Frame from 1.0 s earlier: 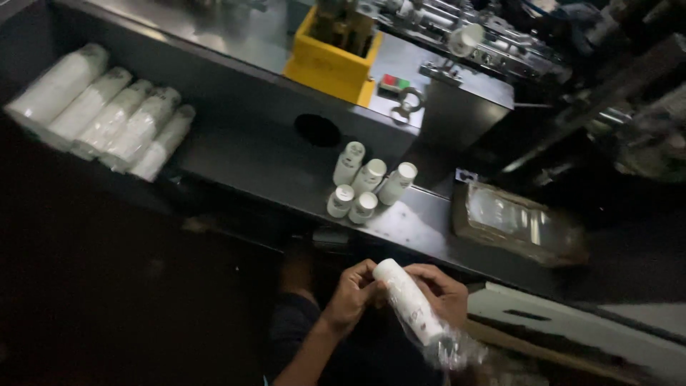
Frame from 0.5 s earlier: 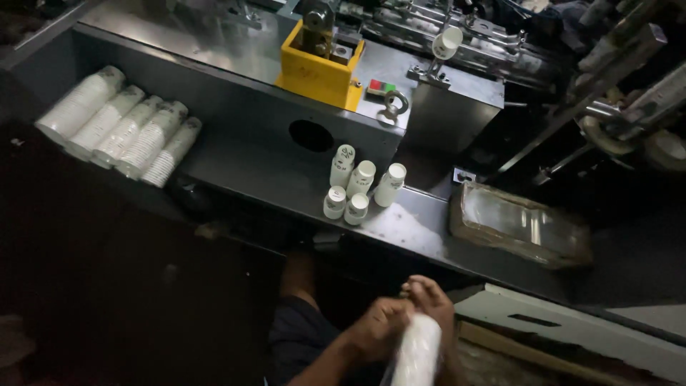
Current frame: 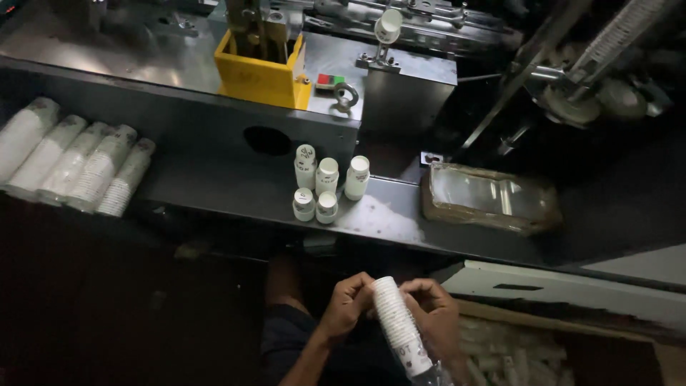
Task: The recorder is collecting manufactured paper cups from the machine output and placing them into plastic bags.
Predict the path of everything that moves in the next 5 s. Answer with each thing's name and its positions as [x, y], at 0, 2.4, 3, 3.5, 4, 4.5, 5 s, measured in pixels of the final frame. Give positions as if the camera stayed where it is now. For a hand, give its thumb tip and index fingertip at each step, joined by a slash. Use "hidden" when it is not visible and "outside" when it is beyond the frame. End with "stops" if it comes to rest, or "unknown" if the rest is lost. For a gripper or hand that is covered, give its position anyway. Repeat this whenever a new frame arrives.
bagged sleeve of paper cups: [24, 137] [262, 249] [367, 345] [373, 329] [384, 297] [382, 248] [367, 209]
left hand: [376, 290]/[378, 296] [230, 253]/[223, 239] [379, 335]/[374, 305] [345, 320]/[353, 313] [362, 330]/[363, 297] [360, 282]/[341, 249] [353, 271]/[347, 264]
right hand: [401, 295]/[403, 287] [384, 295]/[384, 269] unknown

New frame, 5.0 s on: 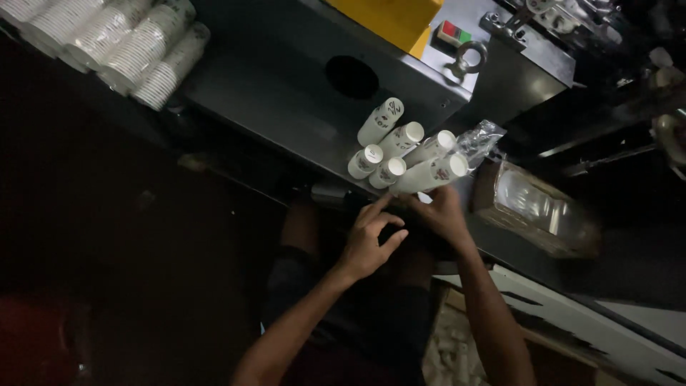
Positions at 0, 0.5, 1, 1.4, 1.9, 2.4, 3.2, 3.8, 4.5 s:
bagged sleeve of paper cups: [431, 174] [442, 173] [430, 258] [441, 287] [440, 345] [442, 308] hidden hidden hidden
bagged sleeve of paper cups: [147, 44] [147, 44] [147, 44] [147, 44] [147, 44] [147, 44] [147, 44] [147, 44] [122, 16]
short stack of paper cups: hidden hidden [415, 180] [415, 180] [415, 180] [415, 180] [435, 180] [479, 165] [463, 152]
short stack of paper cups: [388, 173] [388, 173] [388, 173] [388, 173] [388, 173] [388, 173] [388, 173] [458, 175] [446, 165]
left hand: [404, 234]/[398, 224] [411, 233]/[404, 219] [413, 241]/[414, 224] [419, 258]/[418, 259] [440, 309]/[441, 322] [441, 312]/[434, 305] [323, 255]/[324, 250] [189, 132]/[159, 121] [119, 44]/[108, 55]
right hand: [405, 197]/[410, 178] [411, 194]/[418, 178] [434, 242]/[440, 223] [449, 271]/[449, 259] [421, 268]/[435, 266] [425, 319]/[434, 296] [415, 184]/[437, 167] [453, 175]/[478, 167] [449, 241]/[462, 226]

